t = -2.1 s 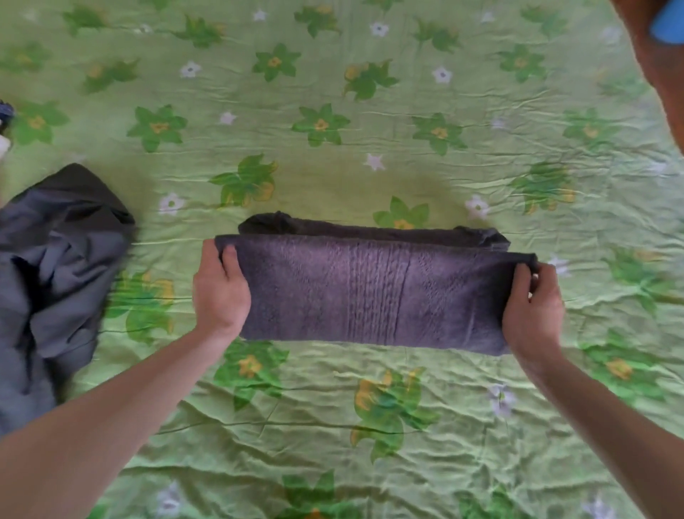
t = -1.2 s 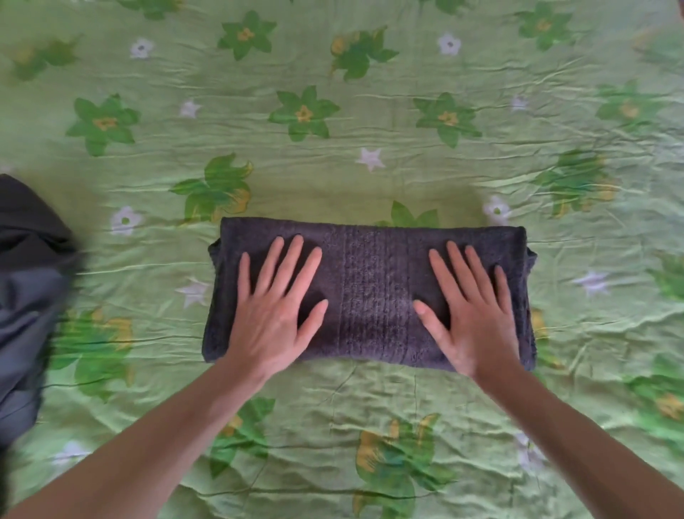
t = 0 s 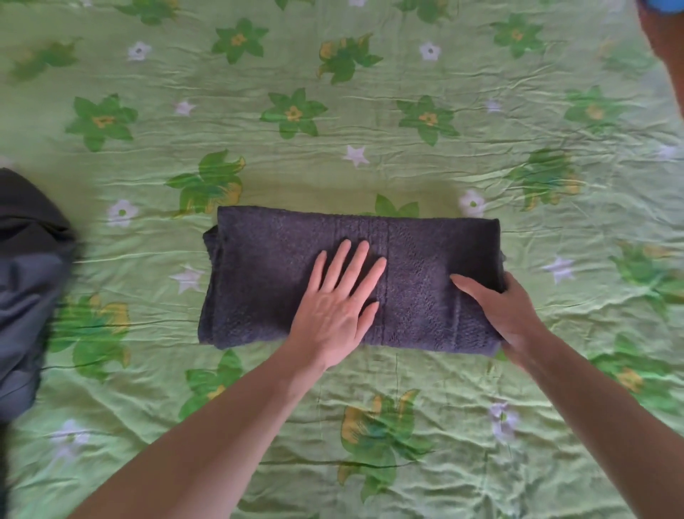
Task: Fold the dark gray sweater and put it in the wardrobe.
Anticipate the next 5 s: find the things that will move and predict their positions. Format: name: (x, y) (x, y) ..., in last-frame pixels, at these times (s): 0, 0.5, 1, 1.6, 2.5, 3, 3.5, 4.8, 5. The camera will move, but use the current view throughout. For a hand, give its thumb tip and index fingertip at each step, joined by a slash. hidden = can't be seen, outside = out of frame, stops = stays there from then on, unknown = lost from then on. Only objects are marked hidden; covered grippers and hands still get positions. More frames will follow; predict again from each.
dark gray knit sweater: (358, 280) (295, 267) (269, 275) (272, 267) (277, 278) (320, 364) hidden hidden hidden
left hand: (374, 300)/(376, 259) (325, 215)/(332, 216) (210, 244)/(188, 233) (268, 266)/(254, 222) (240, 243)/(215, 268) (226, 330)/(219, 273) unknown
right hand: (453, 278)/(473, 272) (334, 270)/(356, 222) (285, 275)/(296, 229) (278, 270)/(302, 227) (309, 257)/(334, 256) (401, 349)/(429, 310) unknown

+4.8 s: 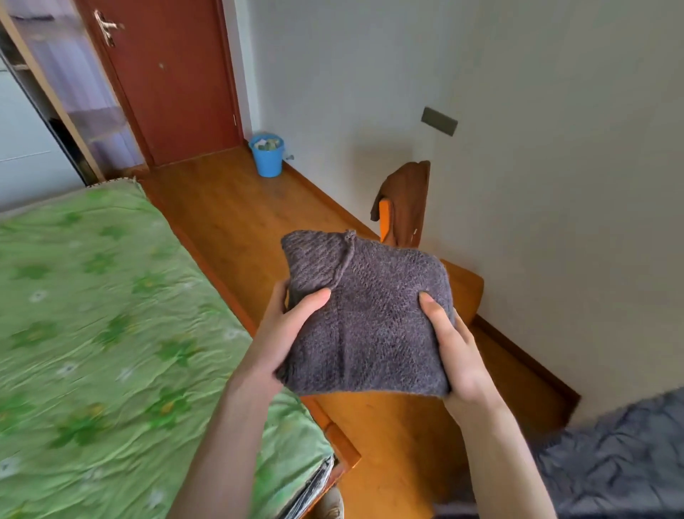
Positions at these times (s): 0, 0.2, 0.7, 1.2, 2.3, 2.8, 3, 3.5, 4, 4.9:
dark gray knit sweater: (367, 316) (370, 257) (358, 181) (354, 140) (249, 64) (200, 54) (179, 38) (142, 26) (76, 12) outside
left hand: (331, 291)/(317, 273) (340, 233)/(324, 224) (335, 166)/(314, 169) (338, 129)/(313, 140) (233, 48)/(215, 58) (181, 43)/(171, 44) (162, 25)/(149, 29) (125, 12)/(111, 25) outside/(43, 10) outside
right hand: (421, 296)/(424, 293) (417, 234)/(418, 240) (388, 152)/(383, 156) (374, 112)/(359, 123) (265, 41)/(263, 61) (211, 43)/(214, 49) (190, 28)/(191, 34) (151, 11)/(152, 24) outside/(84, 8) outside

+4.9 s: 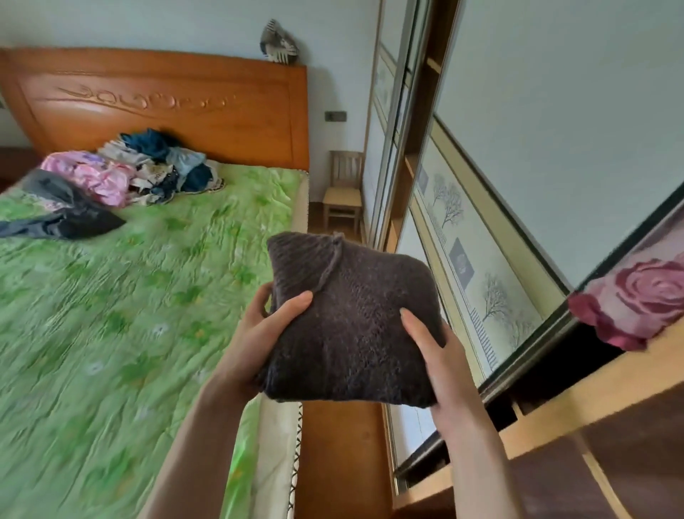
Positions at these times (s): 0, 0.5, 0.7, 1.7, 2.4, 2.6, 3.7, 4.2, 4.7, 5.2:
dark gray knit sweater: (352, 322) (330, 220) (336, 187) (356, 106) (394, 60) (410, 40) (467, 34) (471, 42) (450, 26) (450, 26)
left hand: (309, 297)/(302, 282) (298, 198)/(291, 196) (306, 163)/(302, 164) (339, 82)/(335, 87) (383, 41)/(386, 51) (402, 24)/(407, 34) (483, 16)/(490, 21) (483, 32)/(500, 28) (461, 27)/(478, 20) (416, 58)/(433, 52)
right hand: (398, 314)/(405, 303) (358, 197)/(368, 199) (362, 166)/(369, 171) (379, 80)/(383, 97) (408, 44)/(422, 53) (424, 25)/(439, 34) (488, 9)/outside (484, 28)/(511, 26) (462, 18)/(482, 11) (402, 69)/(412, 57)

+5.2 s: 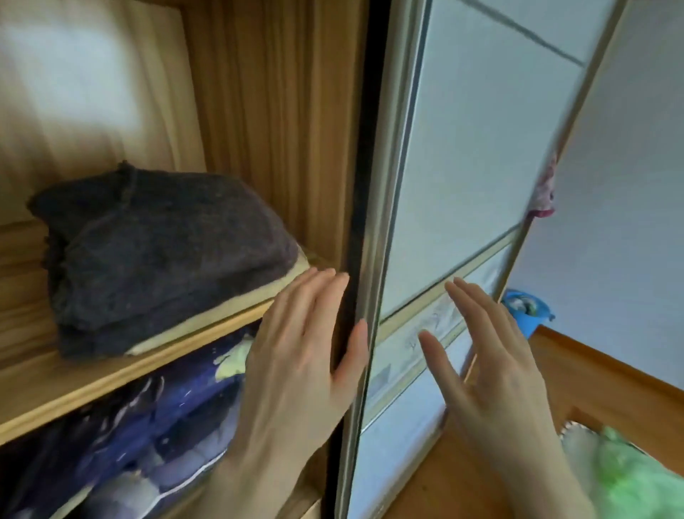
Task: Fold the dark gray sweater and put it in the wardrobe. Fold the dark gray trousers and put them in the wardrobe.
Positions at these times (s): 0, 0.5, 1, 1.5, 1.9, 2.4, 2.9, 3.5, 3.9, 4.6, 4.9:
left hand: (356, 320)/(342, 279) (545, 333)/(528, 309) (613, 304)/(606, 283) (637, 267)/(627, 256) (642, 235)/(637, 227) (660, 229)/(657, 223) outside outside outside outside outside
right hand: (425, 336)/(447, 285) (605, 369)/(635, 339) (682, 325)/outside outside (682, 252)/outside outside outside outside outside outside outside

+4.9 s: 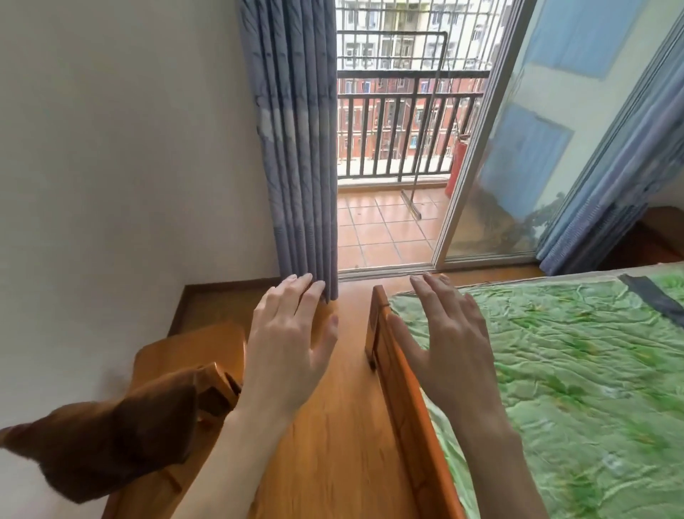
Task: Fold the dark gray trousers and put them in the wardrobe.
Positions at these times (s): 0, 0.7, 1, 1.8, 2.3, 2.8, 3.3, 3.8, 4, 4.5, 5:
left hand: (334, 313)/(319, 282) (323, 171)/(320, 163) (346, 150)/(345, 142) (433, 115)/(436, 107) (505, 122)/(513, 118) (573, 121)/(584, 119) (672, 146)/outside outside outside outside outside
right hand: (395, 314)/(416, 277) (355, 173)/(373, 161) (368, 148)/(388, 140) (452, 119)/(469, 120) (524, 124)/(545, 128) (586, 126)/(608, 133) outside outside outside outside outside

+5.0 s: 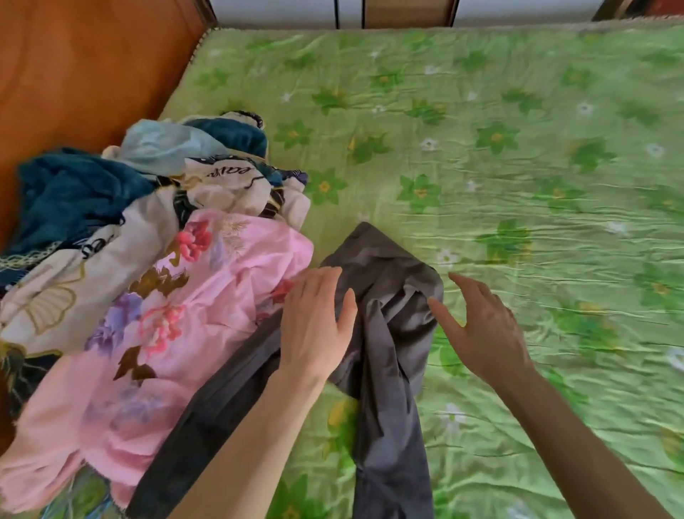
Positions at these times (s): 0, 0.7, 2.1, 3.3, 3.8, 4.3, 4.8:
dark gray trousers: (374, 337) (411, 292) (426, 344) hidden hidden hidden hidden
left hand: (346, 290)/(336, 276) (364, 248)/(355, 228) (438, 299)/(416, 300) unknown
right hand: (432, 306)/(450, 281) (437, 270)/(434, 239) (490, 380)/(517, 366) unknown

